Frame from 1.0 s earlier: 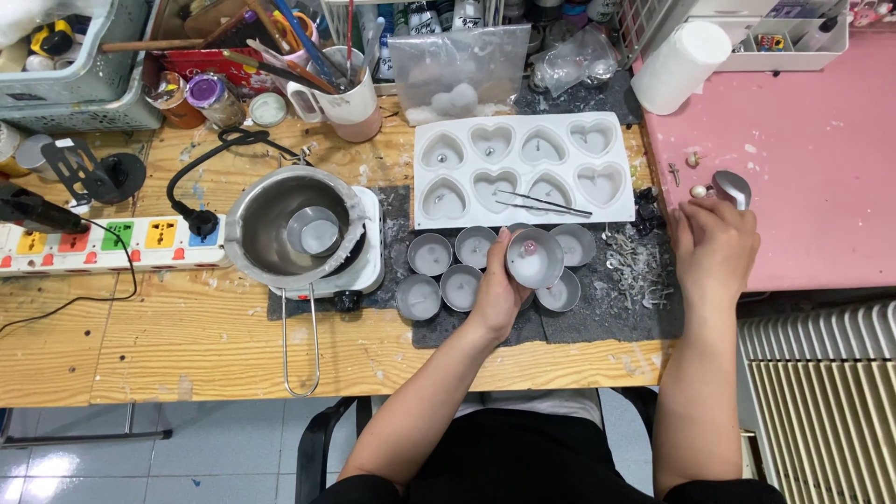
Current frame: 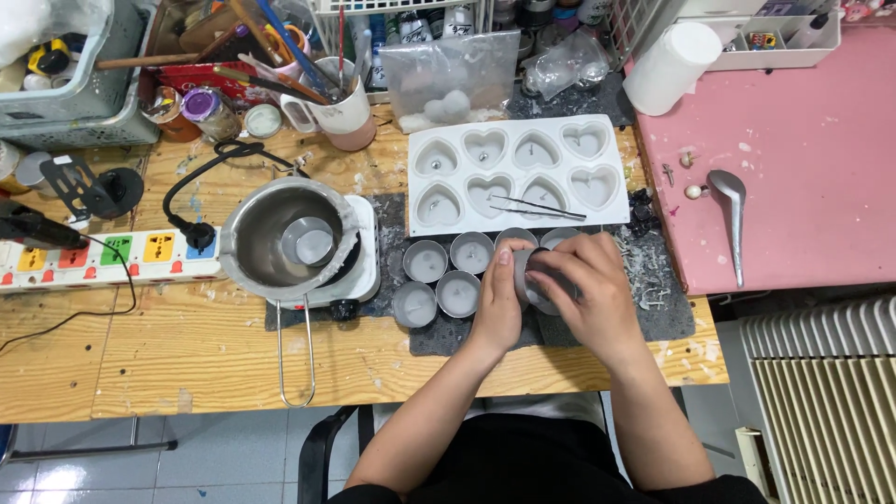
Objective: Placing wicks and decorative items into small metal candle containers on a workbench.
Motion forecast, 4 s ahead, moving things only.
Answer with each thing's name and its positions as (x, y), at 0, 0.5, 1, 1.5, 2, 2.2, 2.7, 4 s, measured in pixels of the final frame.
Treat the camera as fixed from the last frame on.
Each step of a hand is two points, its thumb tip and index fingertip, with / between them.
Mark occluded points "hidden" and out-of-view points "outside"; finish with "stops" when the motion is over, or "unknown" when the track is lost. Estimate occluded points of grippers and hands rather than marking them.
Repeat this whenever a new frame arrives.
small round metal candle tin: (536, 277) (528, 276) (539, 275) (609, 277) (598, 285) stops
tiny pink decorative piece: (614, 229) (666, 217) (655, 225) (645, 234) (645, 234) (645, 234) (645, 234) hidden
left hand: (501, 253)/(532, 254) (490, 254)/(524, 251) (500, 255)/(533, 250) (540, 304)/(538, 256) (546, 332)/(536, 274) (513, 315)/(491, 263) (496, 312)/(460, 261) (483, 295)/(486, 277)
right hand: (535, 278)/(539, 259) (665, 219)/(679, 207) (625, 253)/(641, 225) (603, 305)/(627, 257) (579, 319)/(608, 255) (532, 334)/(541, 270) (504, 344)/(502, 278) (611, 234)/(616, 208)

